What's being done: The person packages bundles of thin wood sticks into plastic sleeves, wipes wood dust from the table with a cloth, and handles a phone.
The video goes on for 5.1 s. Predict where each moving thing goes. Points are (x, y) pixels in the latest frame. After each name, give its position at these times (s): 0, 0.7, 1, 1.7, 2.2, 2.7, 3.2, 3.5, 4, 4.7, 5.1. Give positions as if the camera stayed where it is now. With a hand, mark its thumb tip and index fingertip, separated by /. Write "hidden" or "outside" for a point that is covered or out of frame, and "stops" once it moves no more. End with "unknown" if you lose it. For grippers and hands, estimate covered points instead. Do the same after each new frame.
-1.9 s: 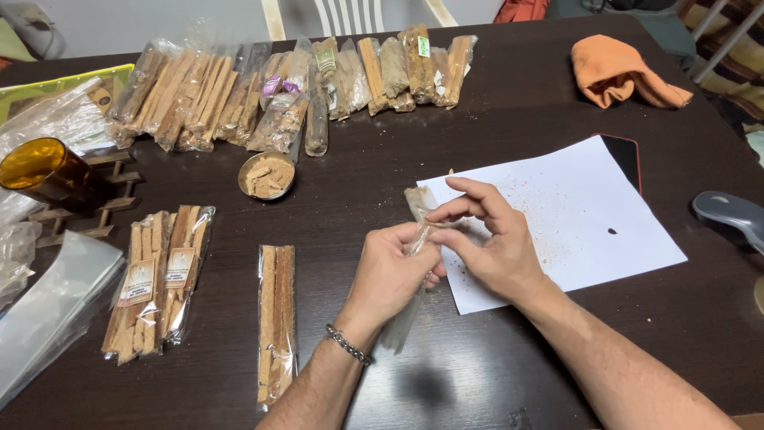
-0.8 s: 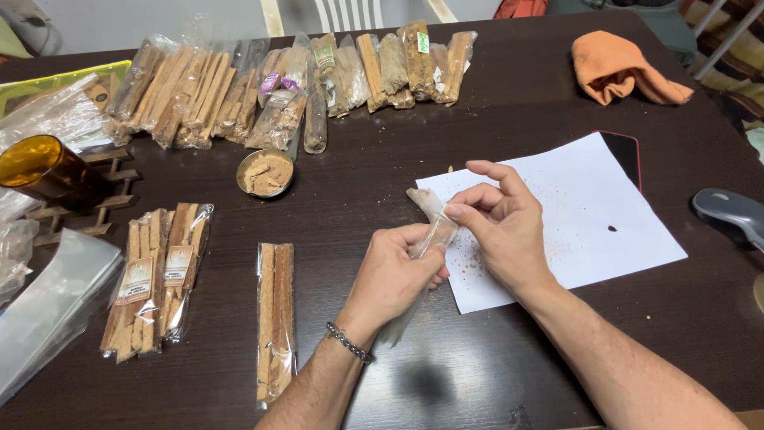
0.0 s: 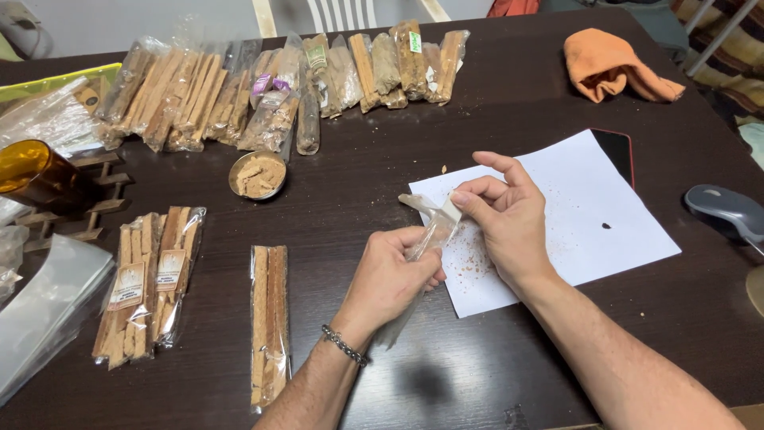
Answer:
empty clear plastic sleeve: (423, 248) (424, 249) (426, 249) (429, 248) (429, 249) (428, 250) (412, 227) stops
small printed paper label: (449, 213) (456, 208) (462, 203) (470, 197) (474, 192) (482, 181) (512, 240) (483, 273) (481, 277) (224, 311) (265, 322)
left hand: (439, 256)/(448, 259) (438, 259)/(449, 257) (440, 261)/(450, 258) (440, 263)/(452, 260) (439, 266)/(452, 262) (439, 266)/(450, 266) (420, 223)/(409, 208) (460, 265)/(467, 267) (466, 277)/(471, 279) (213, 329)/(225, 338) (255, 326)/(266, 337)
right hand: (454, 195)/(474, 155) (465, 185)/(485, 148) (470, 180)/(490, 146) (480, 172)/(501, 139) (489, 168)/(510, 137) (502, 159)/(523, 132) (531, 207)/(496, 120) (495, 249)/(455, 149) (483, 255)/(450, 149) (474, 196)/(484, 149) (387, 342)/(355, 296)

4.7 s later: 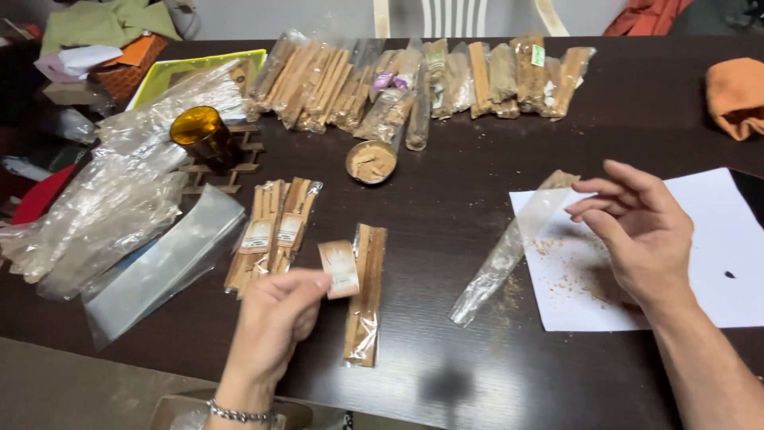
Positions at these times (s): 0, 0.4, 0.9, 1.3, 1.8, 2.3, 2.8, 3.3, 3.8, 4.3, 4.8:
small printed paper label: (339, 269) (363, 288) (362, 284) stops
left hand: (330, 281)/(337, 292) (355, 289)/(361, 301) (354, 286)/(357, 304) (353, 286)/(359, 303) (356, 289)/(333, 299) (344, 303)/(357, 296) (342, 334)/(369, 286) (345, 327)/(369, 283) (328, 358)/(355, 299) (333, 324)/(341, 280) (325, 320)/(341, 269)
right hand: (587, 212)/(608, 167) (485, 328)/(461, 280) (388, 391)/(372, 294) (380, 387)/(360, 294) (381, 376)/(359, 296) (389, 361)/(360, 306) (391, 361)/(361, 319) (387, 351)/(360, 264) (389, 354)/(356, 283) (390, 350)/(357, 286) (392, 348)/(359, 290)

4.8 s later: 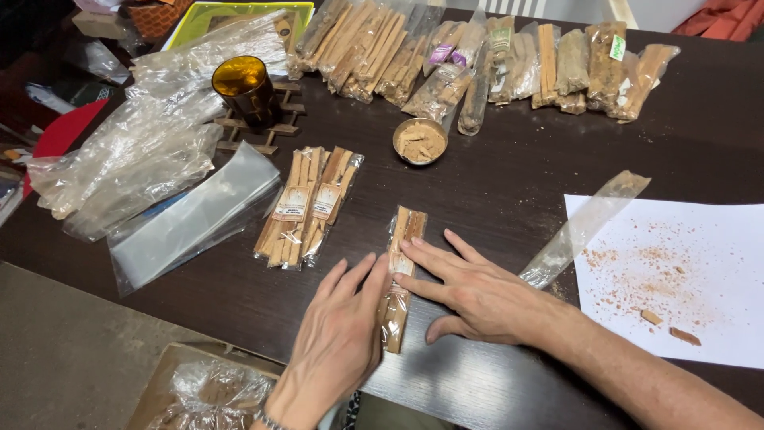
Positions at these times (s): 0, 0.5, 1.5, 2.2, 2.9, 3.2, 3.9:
small printed paper label: (400, 265) (400, 265) (400, 265) (400, 265) (379, 266) (331, 214) (306, 203)
sleeved pack of wood sticks: (400, 278) (400, 278) (400, 278) (400, 278) (379, 266) (331, 216) (306, 202)
left hand: (362, 305)/(386, 254) (398, 329)/(407, 286) (391, 328)/(400, 285) (402, 323)/(406, 276) (385, 280)/(353, 239) (343, 230)/(302, 186) (334, 229)/(280, 202)
right hand: (425, 342)/(397, 278) (433, 334)/(398, 252) (424, 327)/(393, 248) (421, 328)/(394, 260) outside/(565, 349) (671, 361)/(676, 292) outside

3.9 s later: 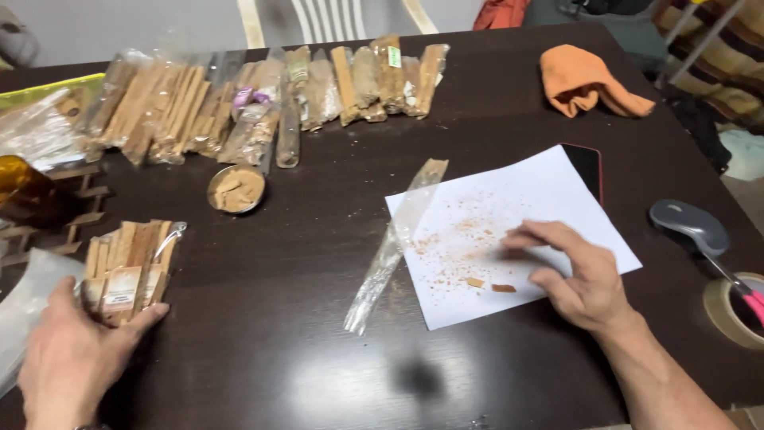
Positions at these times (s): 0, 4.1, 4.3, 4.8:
left hand: (164, 307)/(92, 302) outside/(457, 382) (381, 422)/(362, 378) (317, 405)/(290, 372)
right hand: (531, 275)/(529, 221) outside/(670, 346) (674, 303)/(694, 270) (599, 241)/(598, 254)

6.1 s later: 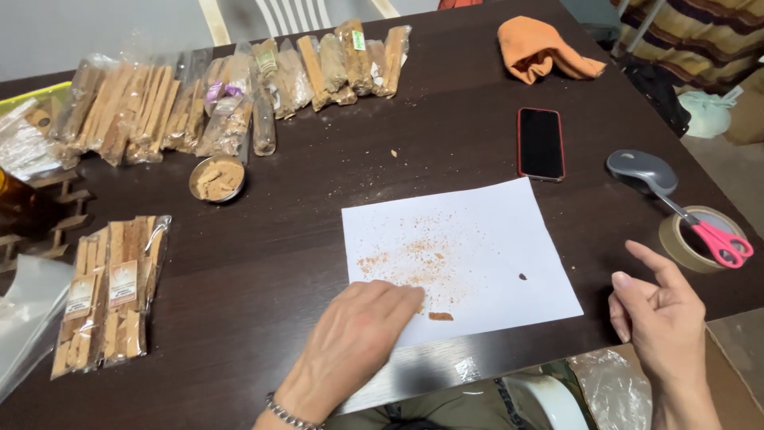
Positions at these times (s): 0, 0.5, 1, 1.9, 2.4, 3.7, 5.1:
white sheet of paper: (456, 259) (456, 259) (456, 259) (456, 259) (456, 259) (465, 255) (142, 116)
phone in red case: (541, 143) (541, 143) (541, 143) (541, 143) (537, 129) (577, 142) (577, 142)
light wood chip: (435, 241) (332, 207) (262, 185) hidden hidden hidden hidden
left hand: (385, 313)/(416, 301) (434, 320)/(466, 308) (258, 200)/(266, 168) (279, 267)/(257, 236) unknown
right hand: (619, 276)/(625, 243) (647, 281)/(647, 252) (658, 281)/(648, 248) (620, 265)/(618, 240) (519, 148)/(550, 100) (556, 238)/(543, 218) (211, 80)/(192, 43)

